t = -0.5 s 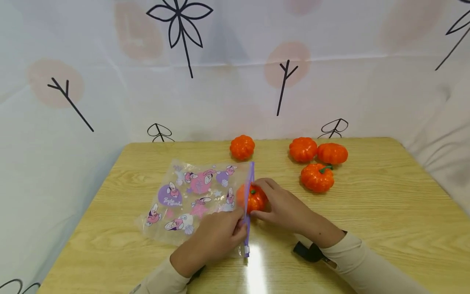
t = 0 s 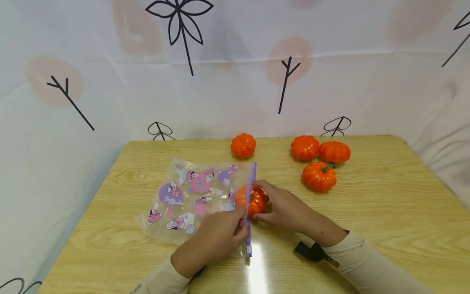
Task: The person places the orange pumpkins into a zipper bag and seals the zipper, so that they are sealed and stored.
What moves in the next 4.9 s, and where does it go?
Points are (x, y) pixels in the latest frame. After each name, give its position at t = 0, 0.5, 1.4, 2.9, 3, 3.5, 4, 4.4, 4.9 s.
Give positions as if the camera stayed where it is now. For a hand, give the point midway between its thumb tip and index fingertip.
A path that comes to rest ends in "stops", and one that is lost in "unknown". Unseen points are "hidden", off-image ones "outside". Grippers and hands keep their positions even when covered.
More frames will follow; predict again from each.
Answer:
small orange pumpkin: (251, 200) (248, 198) (244, 197) (238, 197) (238, 197) (234, 196) (230, 195) (225, 192) (225, 192)
right hand: (259, 202) (259, 202) (258, 199) (259, 206) (259, 205) (257, 203) (254, 204) (255, 202) (258, 187)

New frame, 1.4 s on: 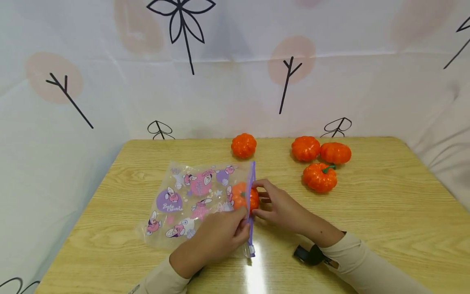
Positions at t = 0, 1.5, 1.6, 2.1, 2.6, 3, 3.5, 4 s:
small orange pumpkin: (245, 198) (238, 198) (238, 198) (234, 196) (230, 196) (225, 193) stops
right hand: (258, 200) (259, 206) (259, 206) (257, 204) (254, 204) (255, 203) (259, 187) (253, 161)

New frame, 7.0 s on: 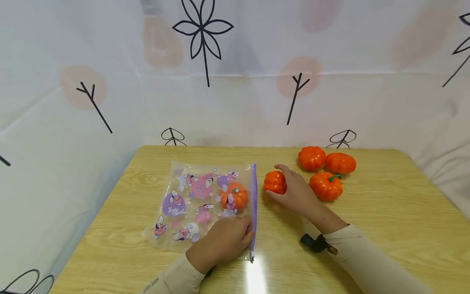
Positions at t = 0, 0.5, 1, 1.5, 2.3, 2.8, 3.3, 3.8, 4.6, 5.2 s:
small orange pumpkin: (275, 183) (272, 189) (270, 192) (266, 192) (263, 192) (261, 194) (257, 195) (255, 195) stops
right hand: (278, 180) (275, 188) (274, 188) (271, 186) (268, 188) (266, 192) stops

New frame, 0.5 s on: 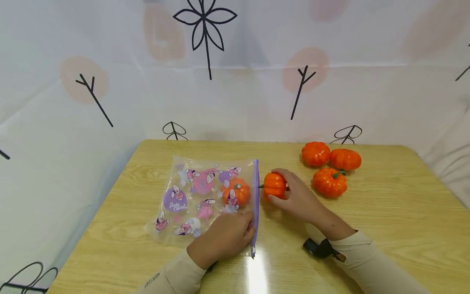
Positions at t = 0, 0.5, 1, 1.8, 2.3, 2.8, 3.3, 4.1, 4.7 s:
small orange pumpkin: (275, 186) (273, 189) (269, 188) (266, 189) (263, 191) (260, 192) (257, 191) (255, 191) (253, 190)
right hand: (278, 184) (277, 185) (274, 183) (271, 185) (268, 189) (264, 191) stops

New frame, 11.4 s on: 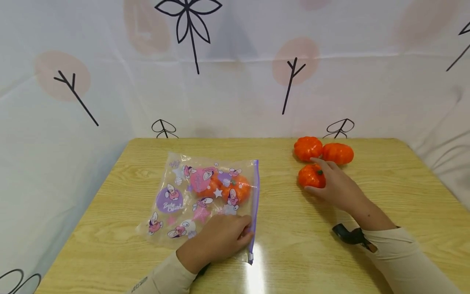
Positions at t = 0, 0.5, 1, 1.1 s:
small orange pumpkin with green stem: (314, 179) (309, 181) (301, 184) (299, 185)
right hand: (316, 174) (311, 177) (306, 182) (304, 183)

